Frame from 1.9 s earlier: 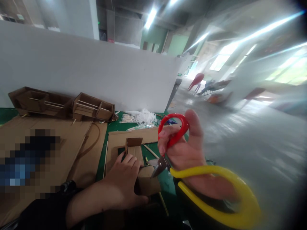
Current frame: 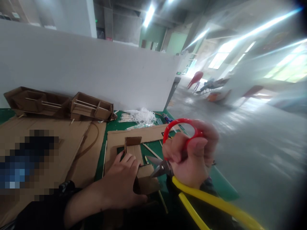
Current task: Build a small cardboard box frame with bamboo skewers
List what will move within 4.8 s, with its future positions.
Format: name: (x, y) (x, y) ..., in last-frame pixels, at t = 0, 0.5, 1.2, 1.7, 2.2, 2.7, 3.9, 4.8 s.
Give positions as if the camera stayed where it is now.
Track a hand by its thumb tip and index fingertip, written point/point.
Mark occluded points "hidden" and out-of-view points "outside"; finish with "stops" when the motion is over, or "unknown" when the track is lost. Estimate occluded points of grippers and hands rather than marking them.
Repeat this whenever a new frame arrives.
red and yellow scissors: (171, 171) (171, 173) (170, 173) (170, 174) (174, 165) (166, 163) (163, 160) (171, 162)
left hand: (150, 200)/(142, 168) (150, 199)/(143, 167) (149, 198)/(143, 167) (149, 200)/(142, 168) (151, 207)/(149, 158) (155, 202)/(148, 162) (152, 200)/(148, 163) (151, 200)/(145, 165)
right hand: (201, 137)/(191, 126) (200, 142)/(193, 129) (199, 149)/(194, 132) (198, 146)/(193, 130) (200, 119)/(184, 98) (182, 122)/(172, 105) (174, 116)/(168, 106) (195, 116)/(192, 103)

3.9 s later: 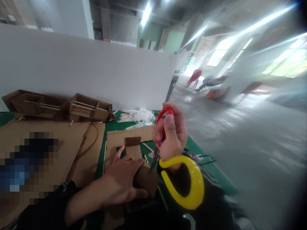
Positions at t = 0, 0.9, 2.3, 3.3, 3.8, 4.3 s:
red and yellow scissors: (160, 158) (166, 159) (160, 163) (156, 164) (166, 158) (159, 158)
left hand: (151, 198)/(147, 162) (150, 198)/(144, 164) (151, 194)/(145, 166) (151, 194)/(142, 168) (152, 199)/(146, 166) (152, 194)/(145, 164)
right hand: (170, 114)/(164, 105) (189, 114)/(185, 101) (174, 122)/(174, 108) (160, 127)/(160, 114) (188, 116)/(186, 105) (178, 115)/(175, 105)

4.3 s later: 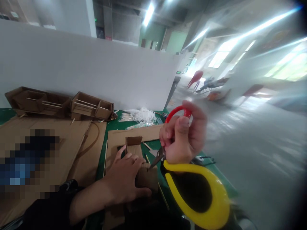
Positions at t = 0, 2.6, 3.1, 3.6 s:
red and yellow scissors: (164, 158) (171, 158) (173, 153) (169, 153)
small cardboard piece: (146, 178) (153, 177) hidden hidden
left hand: (154, 194)/(146, 164) (160, 191)/(158, 166) unknown
right hand: (183, 116)/(181, 106) (175, 119)/(172, 108) (183, 119)/(180, 110) (181, 119)/(178, 109)

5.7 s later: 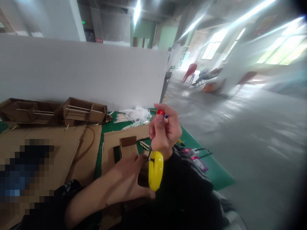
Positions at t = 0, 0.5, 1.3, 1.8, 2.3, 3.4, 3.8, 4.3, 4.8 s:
red and yellow scissors: (153, 154) (153, 153) (153, 153) (152, 153) (152, 154) (169, 150) (161, 150) (160, 150) (158, 150)
right hand: (160, 115)/(155, 105) (160, 114)/(155, 106) (160, 114)/(155, 105) (159, 113)/(154, 106) (159, 115)/(153, 106) (203, 106)/(196, 94) (186, 109)/(181, 101) (184, 109)/(179, 99) (180, 109)/(173, 101)

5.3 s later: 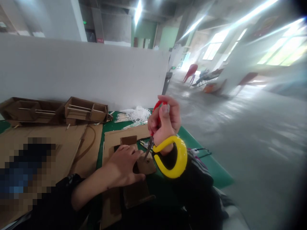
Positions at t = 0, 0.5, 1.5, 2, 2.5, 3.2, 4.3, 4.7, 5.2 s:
red and yellow scissors: (154, 146) (152, 147) (150, 150) (149, 152) (151, 152) (152, 151) (154, 152) (154, 156) (153, 155)
left hand: (145, 177)/(143, 153) (146, 177)/(143, 154) (145, 177)/(144, 155) (145, 178)/(143, 158) (145, 176)/(144, 158) (143, 178)/(143, 157) (152, 180)/(142, 154) (153, 179)/(142, 159) (146, 175)/(140, 165)
right hand: (165, 103)/(158, 99) (158, 105)/(151, 104) (155, 109)/(149, 107) (154, 112)/(149, 112) (156, 111)/(151, 112) (155, 111)/(149, 113) (159, 111)/(152, 113) (155, 114)/(148, 116) (154, 113)/(147, 115)

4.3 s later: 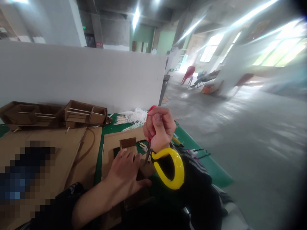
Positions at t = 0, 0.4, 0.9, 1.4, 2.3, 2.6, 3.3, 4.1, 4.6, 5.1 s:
small cardboard piece: (146, 168) (146, 170) (143, 168) (142, 167) (140, 164) (140, 164) (141, 166) (140, 160) stops
left hand: (152, 182)/(141, 156) (152, 181)/(141, 161) (145, 177)/(140, 166) (143, 176)/(138, 156) unknown
right hand: (156, 114)/(150, 116) (152, 116)/(146, 119) (151, 115)/(145, 117) (151, 113)/(145, 115) (149, 113)/(142, 113) (150, 113)/(143, 112) (148, 113)/(141, 114) (148, 113)/(141, 113) (145, 113)/(139, 113) (145, 113)/(139, 113)

